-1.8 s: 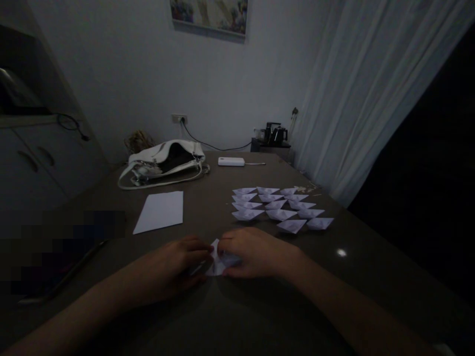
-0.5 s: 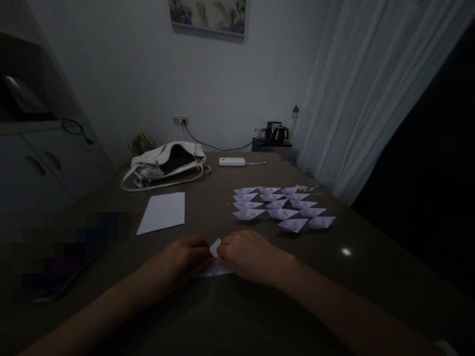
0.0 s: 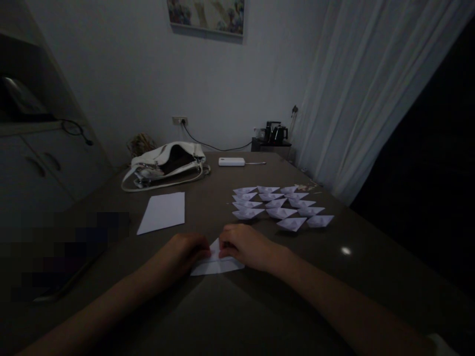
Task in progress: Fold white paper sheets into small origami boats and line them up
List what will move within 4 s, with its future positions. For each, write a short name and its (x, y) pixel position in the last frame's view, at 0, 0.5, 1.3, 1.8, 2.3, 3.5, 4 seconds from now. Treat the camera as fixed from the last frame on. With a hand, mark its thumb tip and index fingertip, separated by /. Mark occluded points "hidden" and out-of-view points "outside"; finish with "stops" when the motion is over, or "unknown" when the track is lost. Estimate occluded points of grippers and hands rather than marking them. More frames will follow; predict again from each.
partly folded white paper: (216, 260) (217, 260) (219, 259) (219, 258) (218, 258) (211, 242) (206, 236)
left hand: (208, 251)/(208, 258) (207, 253)/(213, 256) (203, 264)/(216, 268) (199, 260)/(204, 275) (193, 259)/(189, 271) (212, 243)/(208, 234) (209, 238)/(200, 230)
right hand: (221, 254)/(222, 253) (220, 254)/(221, 250) (222, 262)/(225, 255) (238, 261)/(240, 252) (241, 260)/(245, 250) (219, 240)/(220, 243) (216, 241)/(213, 224)

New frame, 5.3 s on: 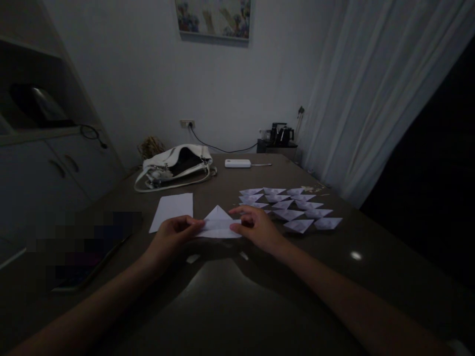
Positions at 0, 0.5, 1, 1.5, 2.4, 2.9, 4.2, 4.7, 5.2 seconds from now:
partly folded white paper: (218, 224) (218, 226) (215, 238) (221, 248) (223, 240) (224, 240) (219, 239) (220, 243) (220, 243)
left hand: (208, 223)/(200, 229) (209, 223)/(197, 227) (217, 239)/(214, 243) (212, 257)/(219, 255) (214, 244)/(216, 242) (212, 245)/(220, 247) (215, 252)/(222, 256) (202, 256)/(204, 266) (191, 257)/(198, 265)
right hand: (231, 228)/(229, 216) (230, 229)/(229, 222) (226, 237)/(226, 238) (240, 248)/(232, 251) (233, 242)/(233, 242) (234, 242)/(233, 240) (224, 247)/(226, 245) (236, 245)/(233, 245) (244, 244)/(242, 243)

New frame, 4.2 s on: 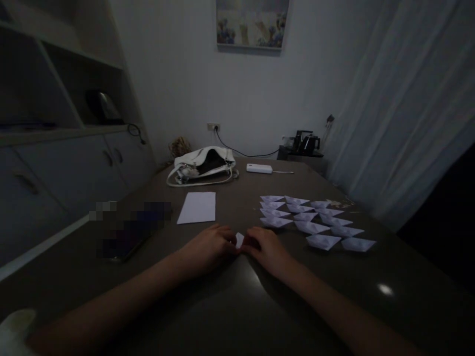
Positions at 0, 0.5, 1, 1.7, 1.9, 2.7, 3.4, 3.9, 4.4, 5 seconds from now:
left hand: (235, 252)/(241, 257) (223, 253)/(223, 263) (212, 253)/(218, 261) (219, 237)/(225, 243) (237, 253)/(244, 250) (240, 250)/(248, 238) (243, 248)/(244, 235) stops
right hand: (243, 249)/(245, 247) (254, 249)/(252, 249) (262, 250)/(261, 249) (263, 250)/(261, 248) (263, 251)/(261, 248) (241, 243)/(240, 243) stops

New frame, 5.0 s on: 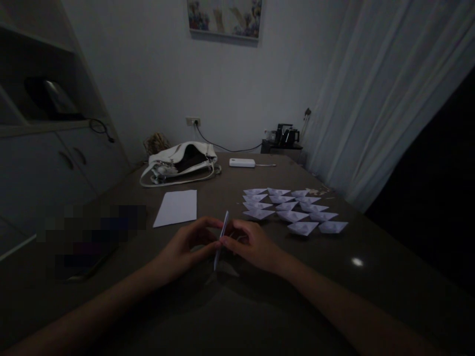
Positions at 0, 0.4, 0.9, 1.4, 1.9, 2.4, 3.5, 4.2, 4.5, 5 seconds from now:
partly folded white paper: (221, 239) (224, 239) (229, 241) (232, 246) (230, 251) (217, 221) (220, 235) (217, 228) (219, 230) (222, 219)
left hand: (223, 244)/(224, 229) (222, 247)/(225, 230) (220, 251)/(227, 230) (219, 249)/(224, 242) (222, 257)/(228, 246) (216, 227)/(213, 235) (224, 249)/(221, 253) (218, 243)/(216, 247) (221, 246)/(218, 252) (203, 235)/(217, 221)
right hand: (220, 241)/(220, 238) (226, 238)/(223, 236) (225, 237)/(224, 229) (227, 244)/(224, 227) (226, 251)/(222, 233) (236, 217)/(233, 210) (226, 236)/(216, 229) (222, 238)/(221, 230) (225, 229)/(225, 229) (230, 222)/(222, 224)

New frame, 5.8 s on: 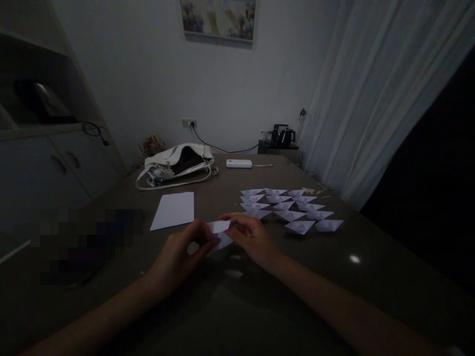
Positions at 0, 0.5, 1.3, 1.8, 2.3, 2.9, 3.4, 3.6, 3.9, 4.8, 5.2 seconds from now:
partly folded white paper: (219, 234) (221, 234) (219, 234) (215, 235) (212, 251) (214, 248) (216, 241) (220, 241) (220, 243) (227, 247) (226, 245)
left hand: (214, 243)/(209, 241) (213, 246)/(211, 247) (219, 245)/(209, 229) (218, 230)/(215, 236) (218, 234)/(223, 234) (215, 236)/(215, 233) (215, 232)/(214, 227) (217, 234)/(215, 232) (217, 235)/(217, 239) (222, 244)/(220, 244) (221, 246)/(218, 257)
right hand: (224, 231)/(222, 229) (224, 234)/(221, 225) (222, 230)/(222, 219) (219, 234)/(224, 232) (216, 247)/(225, 253) (219, 243)/(226, 246) (219, 235)/(225, 233) (221, 234)/(227, 226) (221, 236)/(223, 223) (223, 229)/(224, 229) (223, 230)/(222, 230)

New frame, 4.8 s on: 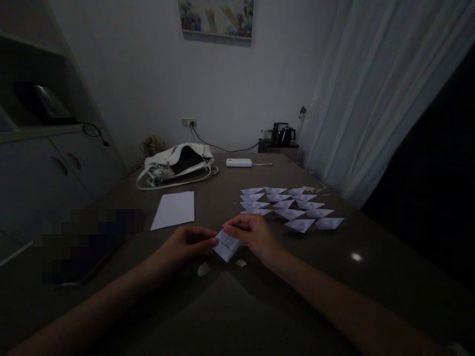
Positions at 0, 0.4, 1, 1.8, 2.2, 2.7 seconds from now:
partly folded white paper: (226, 245) (226, 244) (223, 239) (220, 232) (224, 234) (222, 230)
left hand: (222, 243)/(220, 243) (221, 245)/(218, 256) (219, 243)/(218, 251) (216, 234)/(211, 247) (224, 240)/(216, 251) (221, 236)/(211, 249)
right hand: (222, 228)/(224, 228) (222, 229)/(222, 229) (225, 226)/(224, 229) (220, 225)/(226, 237) (216, 239)/(218, 239) (226, 218)/(225, 236)

